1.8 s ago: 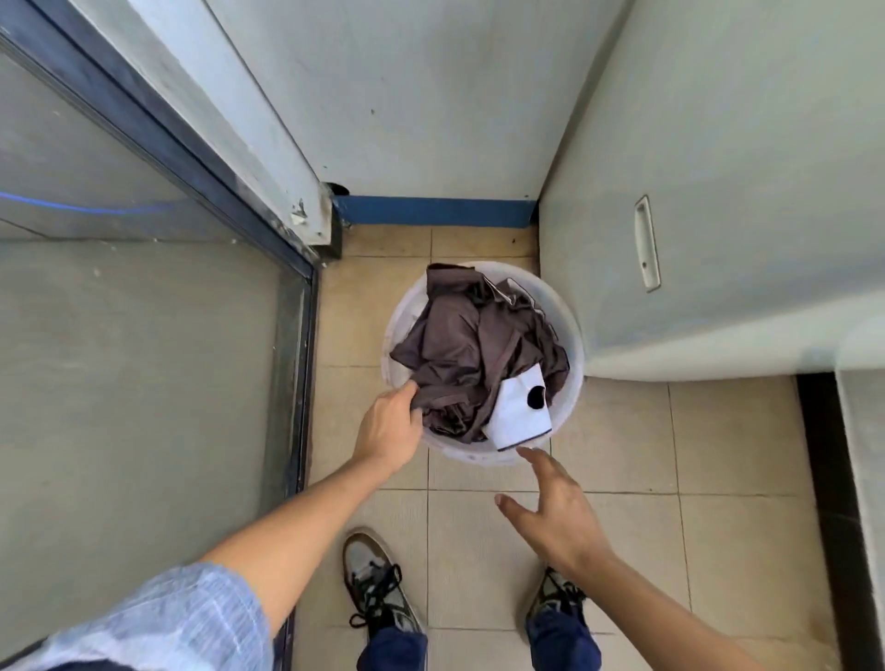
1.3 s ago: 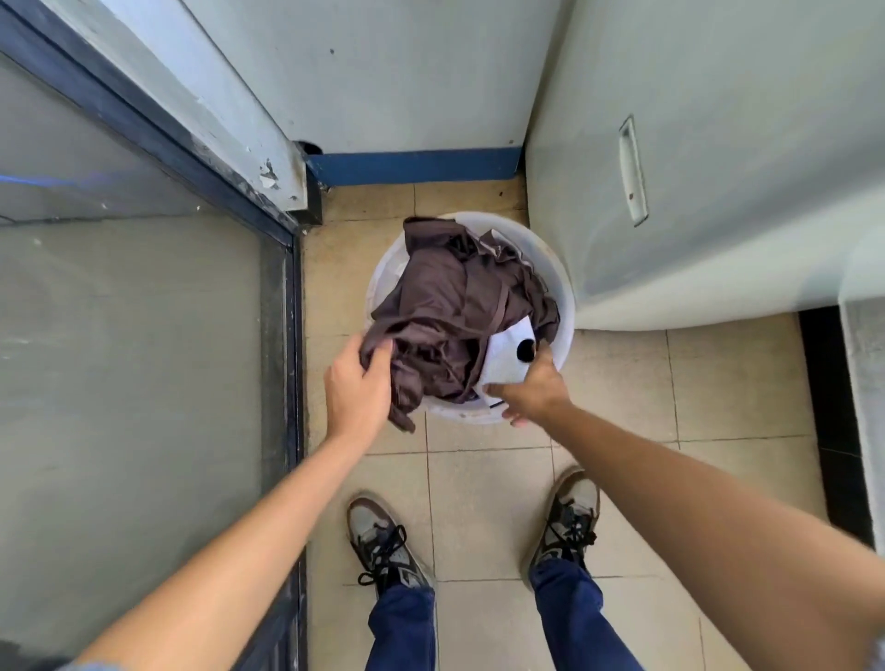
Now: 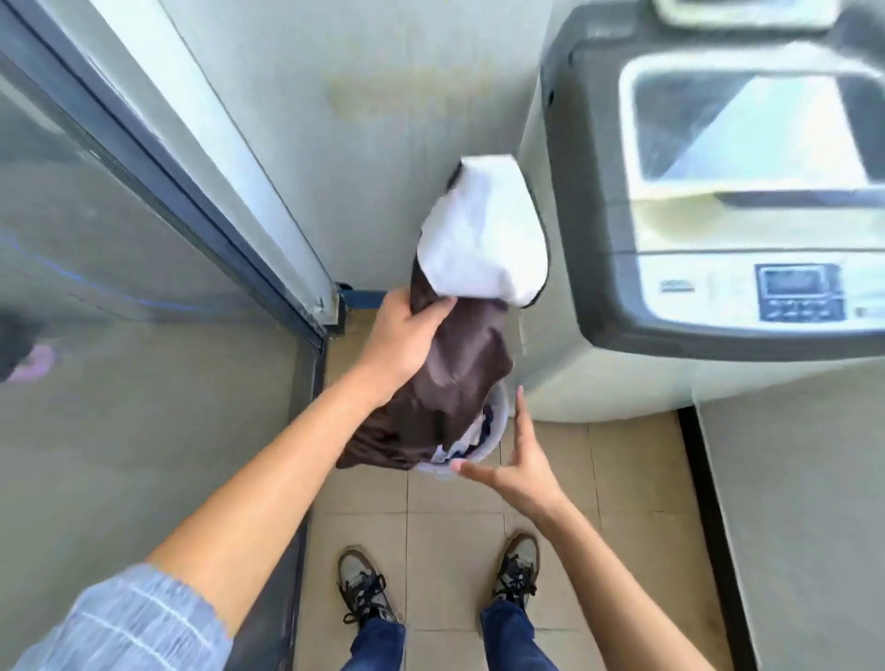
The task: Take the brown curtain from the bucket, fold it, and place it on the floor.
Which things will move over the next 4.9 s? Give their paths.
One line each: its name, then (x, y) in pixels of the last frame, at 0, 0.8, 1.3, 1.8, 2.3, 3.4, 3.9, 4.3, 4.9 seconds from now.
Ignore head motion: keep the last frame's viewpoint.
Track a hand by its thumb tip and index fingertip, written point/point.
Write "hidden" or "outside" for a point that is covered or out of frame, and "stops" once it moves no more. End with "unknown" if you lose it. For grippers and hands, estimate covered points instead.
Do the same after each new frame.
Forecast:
brown curtain: (449, 353) (345, 228) (289, 266) (306, 236) hidden (366, 299) (412, 216) (438, 368) (448, 228)

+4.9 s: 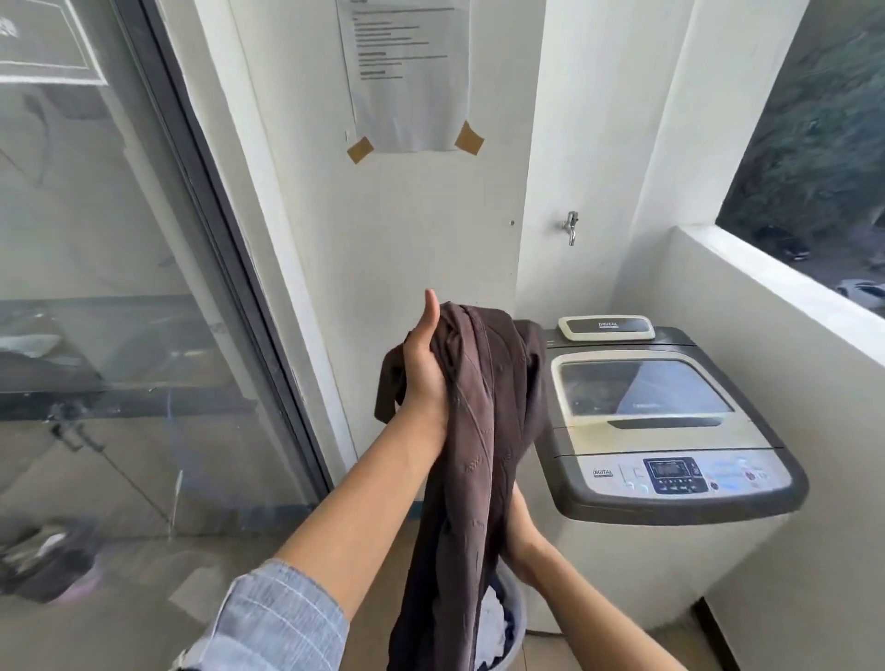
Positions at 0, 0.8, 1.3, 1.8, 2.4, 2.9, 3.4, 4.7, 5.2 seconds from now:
brown curtain: (477, 443) (481, 497) (466, 526) (487, 519) (449, 534) (494, 547) (490, 513) (499, 474) (510, 460)
left hand: (439, 291)/(480, 325) (486, 416)/(499, 440) (493, 377)/(507, 398) (470, 332)/(527, 377) (486, 345)/(494, 366) (523, 327)/(554, 376) (516, 349)/(529, 353) (536, 389)/(523, 340) unknown
right hand: (494, 469)/(468, 473) (498, 362)/(484, 358) (518, 378)/(463, 398) (497, 381)/(488, 374) (508, 367)/(446, 403) (516, 401)/(528, 385) (530, 378)/(559, 361) (617, 289)/(595, 306) unknown

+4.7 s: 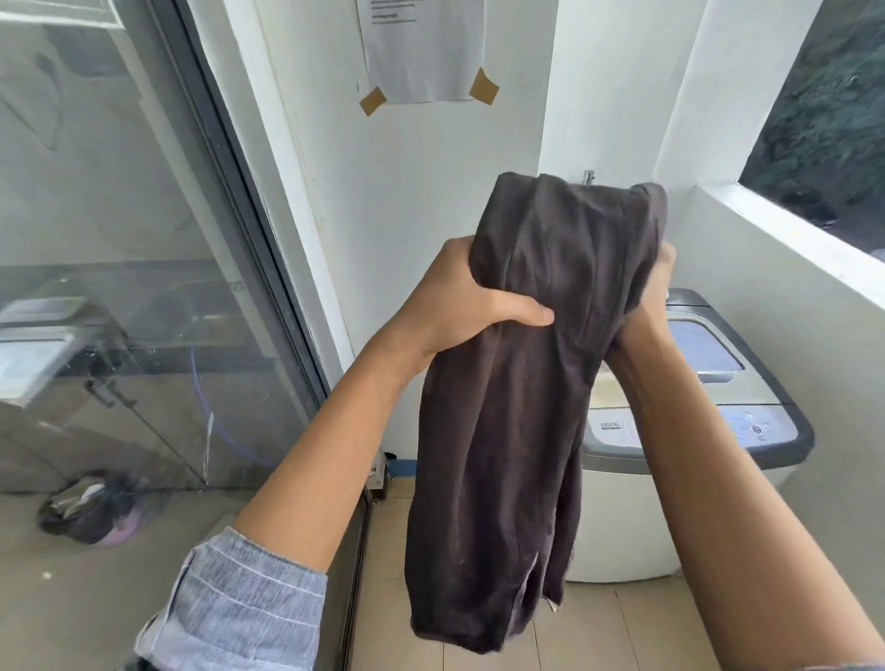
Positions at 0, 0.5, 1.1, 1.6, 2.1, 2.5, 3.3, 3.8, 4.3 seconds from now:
brown curtain: (512, 401) (521, 390) (530, 378) (484, 459) (489, 464) (486, 513) (446, 530) (506, 557) (741, 631)

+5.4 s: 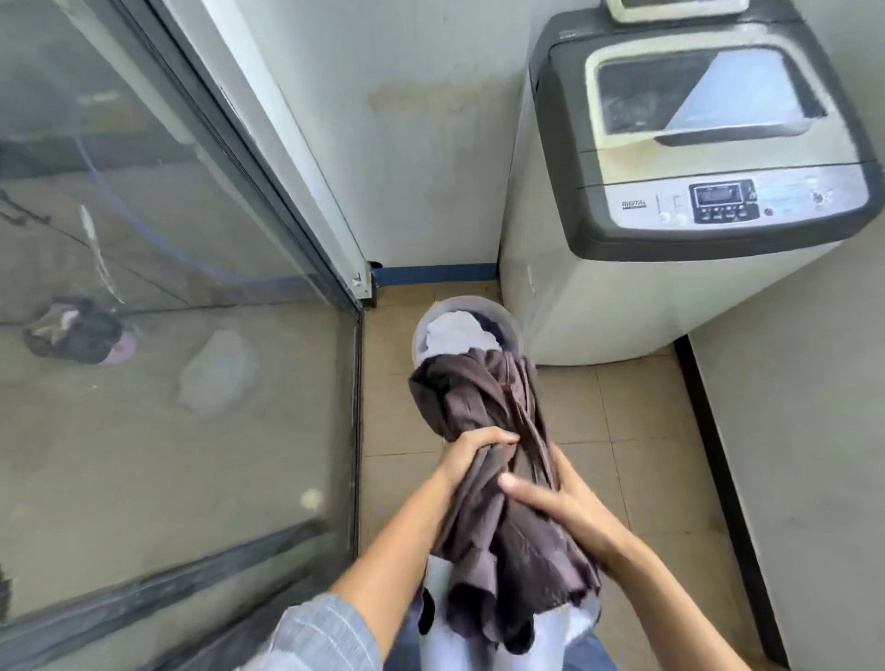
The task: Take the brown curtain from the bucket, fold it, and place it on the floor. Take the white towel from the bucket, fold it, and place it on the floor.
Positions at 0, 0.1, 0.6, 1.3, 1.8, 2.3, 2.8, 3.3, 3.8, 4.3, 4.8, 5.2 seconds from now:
brown curtain: (498, 498) (497, 516) (495, 509) (486, 470) (485, 475) (486, 460) stops
white towel: (456, 336) (456, 336) (456, 336) (456, 336) (456, 336) (456, 336) (457, 351) (470, 350) (537, 318) (597, 278) (621, 185) (611, 138)
left hand: (523, 453)/(518, 456) (515, 459)/(519, 464) (512, 487)/(503, 502) (493, 474)/(474, 470) (481, 495)/(465, 492) (469, 406)/(471, 401) (459, 387)/(455, 375) (484, 378)/(469, 345) (526, 310)/(517, 281) (645, 207)/(639, 149) (437, 138)/(388, 158) outside
right hand: (501, 488)/(514, 446) (489, 510)/(508, 466) (511, 518)/(511, 517) (485, 486)/(498, 467) (491, 489)/(498, 478) (478, 376)/(476, 364) (481, 369)/(488, 354) (487, 367)/(490, 352) (539, 258)/(535, 214) outside unknown

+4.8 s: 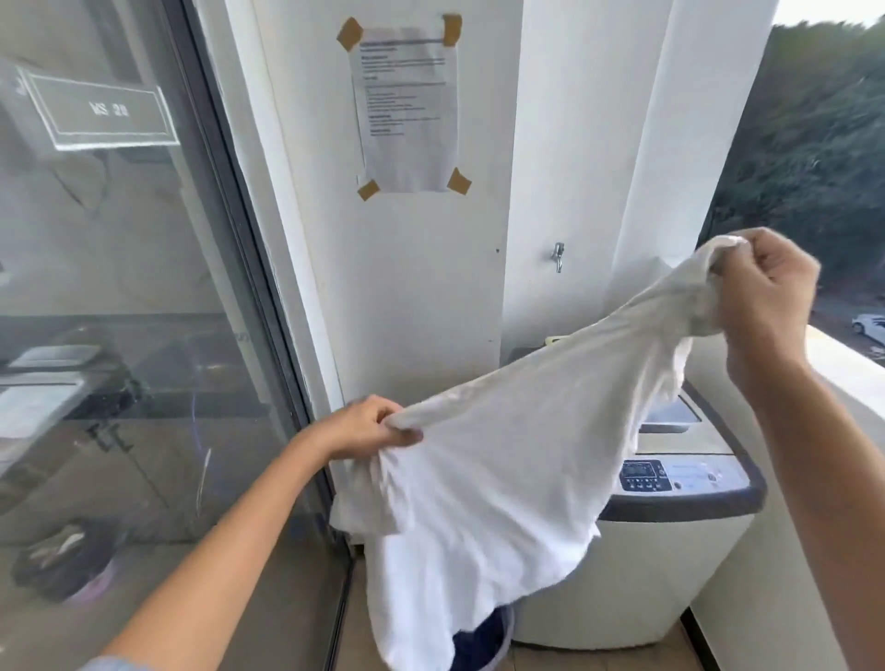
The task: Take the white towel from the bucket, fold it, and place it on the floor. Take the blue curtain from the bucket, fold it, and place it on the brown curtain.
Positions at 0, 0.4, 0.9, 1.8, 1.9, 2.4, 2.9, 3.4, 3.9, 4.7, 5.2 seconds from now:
white towel: (519, 463) (514, 439) (473, 410) (568, 521) (548, 491) (578, 482) outside outside outside outside outside
left hand: (424, 437)/(401, 443) (372, 308)/(384, 329) (473, 314)/(483, 306) (521, 374)/(519, 377) (549, 415)/(547, 412) (603, 439)/(599, 450) outside outside outside outside (448, 648)/(450, 641)
right hand: (731, 265)/(706, 256) (637, 266)/(633, 304) (483, 298)/(470, 261) (513, 450)/(530, 448) (524, 421)/(531, 414) (572, 498)/(616, 440) outside outside outside outside (461, 652)/(457, 638)

